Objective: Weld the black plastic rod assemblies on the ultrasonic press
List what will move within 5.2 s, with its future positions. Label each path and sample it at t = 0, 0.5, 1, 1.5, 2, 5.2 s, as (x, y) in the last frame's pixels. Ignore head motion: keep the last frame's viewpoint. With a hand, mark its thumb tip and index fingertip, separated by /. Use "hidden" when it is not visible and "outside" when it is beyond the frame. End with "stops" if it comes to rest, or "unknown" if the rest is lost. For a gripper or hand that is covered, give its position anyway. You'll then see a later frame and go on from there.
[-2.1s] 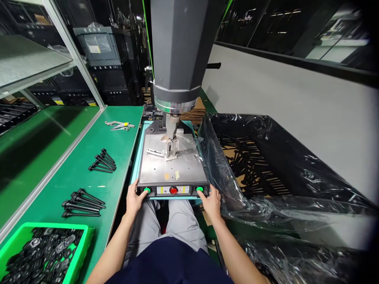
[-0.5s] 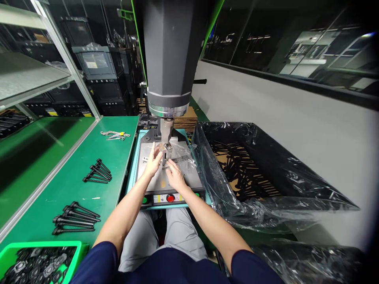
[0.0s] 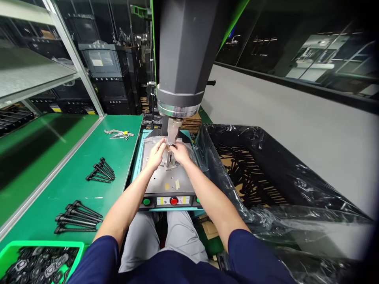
black plastic rod assembly: (170, 154) (174, 172) (171, 180) (152, 190) (120, 178) (100, 175)
clear plastic film: (172, 147) (177, 154) (181, 156) stops
left hand: (164, 144)/(165, 139) (160, 155)/(162, 150) (167, 190)/(168, 183) (156, 190)/(159, 184) (130, 185)/(130, 184) (171, 208)/(167, 200)
right hand: (170, 146)/(168, 145) (174, 175)/(173, 167) (175, 174)/(172, 166) (150, 195)/(149, 185) (150, 192)/(149, 177) unknown

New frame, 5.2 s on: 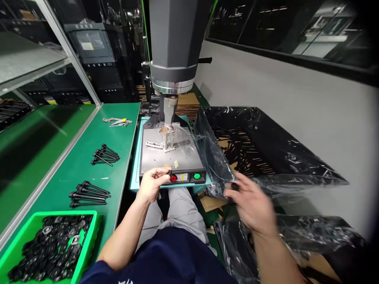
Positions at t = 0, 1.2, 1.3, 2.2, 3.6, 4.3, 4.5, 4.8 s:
black plastic rod assembly: hidden (180, 187) (176, 186) (181, 154) (180, 151) (186, 144) stops
clear plastic film: (178, 138) (178, 138) (178, 138) (171, 133) (175, 131) (172, 136) (171, 135) (170, 133)
left hand: (171, 177)/(167, 172) (171, 175)/(170, 171) (170, 171)/(170, 169) (153, 121)/(157, 121) (170, 139)/(171, 136) (161, 143)/(153, 138) (165, 139)/(148, 138) (162, 137)/(143, 128)

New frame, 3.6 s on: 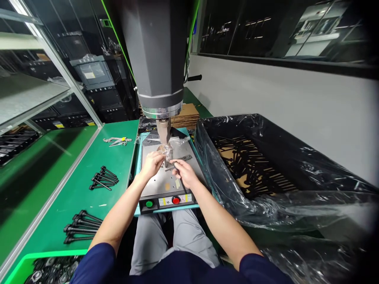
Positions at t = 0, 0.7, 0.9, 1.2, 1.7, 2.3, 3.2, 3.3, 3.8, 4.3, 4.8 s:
black plastic rod assembly: (178, 173) (185, 162) (183, 163) (185, 161) (196, 160) (189, 162) (189, 165) (187, 162) (192, 156) (194, 129) (202, 144)
clear plastic film: (172, 150) (170, 153) (169, 153) (167, 151) (166, 151) (158, 155) (171, 160) (171, 157) (171, 154) (167, 130) (179, 136)
left hand: (166, 160)/(168, 156) (158, 165)/(150, 158) (160, 161)/(145, 159) (158, 158)/(139, 150) (149, 155)/(134, 142) (158, 168)/(161, 169) (172, 168)/(170, 171) (172, 168)/(169, 170) (152, 168)/(153, 171) (153, 140)/(149, 135) (159, 142)/(158, 140)
right hand: (173, 162)/(172, 161) (183, 147)/(186, 145) (184, 148)/(186, 148) (186, 146)/(187, 146) (185, 144)/(189, 144) (182, 151)/(184, 147) (181, 153)/(184, 152) (180, 152)/(184, 150) (186, 145)/(188, 143) (186, 127)/(188, 122) (194, 137)/(198, 134)

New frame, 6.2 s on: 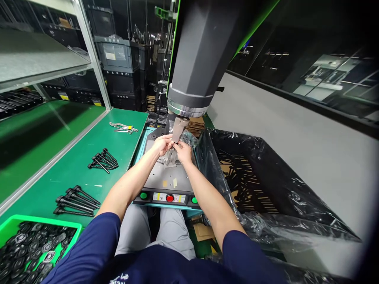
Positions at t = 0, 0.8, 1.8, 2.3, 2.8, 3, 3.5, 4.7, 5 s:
clear plastic film: (185, 141) (182, 146) (181, 150) (181, 150) (181, 150) (181, 150) (182, 150) (178, 142) (175, 145)
left hand: (173, 141)/(174, 135) (173, 146)/(173, 143) (140, 181)/(134, 174) (142, 193)/(139, 180) (140, 187)/(134, 176) (144, 179)/(141, 171) (174, 161)/(172, 153) (172, 140)/(172, 140) (171, 148)/(170, 149)
right hand: (174, 143)/(173, 143) (179, 150)/(177, 145) (198, 194)/(205, 187) (195, 199)/(204, 189) (196, 199)/(205, 190) (196, 199)/(204, 190) (198, 199)/(204, 191) (174, 145)/(172, 143) (176, 158)/(176, 154)

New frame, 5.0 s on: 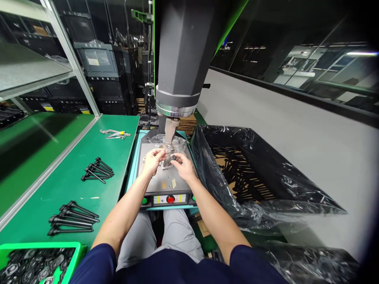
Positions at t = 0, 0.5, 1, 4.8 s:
black plastic rod assembly: (171, 158) (169, 169) (124, 195) hidden
left hand: (166, 150)/(165, 151) (165, 168)/(163, 168) (137, 206)/(138, 207) (163, 247)/(163, 245)
right hand: (172, 159)/(171, 155) (171, 173)/(173, 167) (130, 199)/(127, 196) unknown

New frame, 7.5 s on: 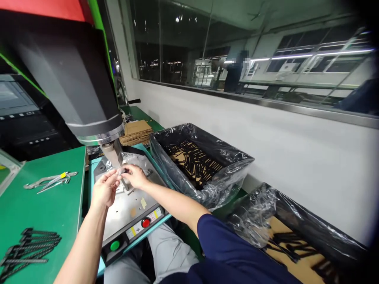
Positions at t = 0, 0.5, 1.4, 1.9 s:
left hand: (120, 173)/(116, 170) (114, 171)/(112, 169) (116, 173)/(113, 172) (115, 182)/(112, 181)
right hand: (122, 174)/(120, 169) (121, 171)/(121, 168) (127, 164)/(129, 165) (138, 167)/(141, 168)

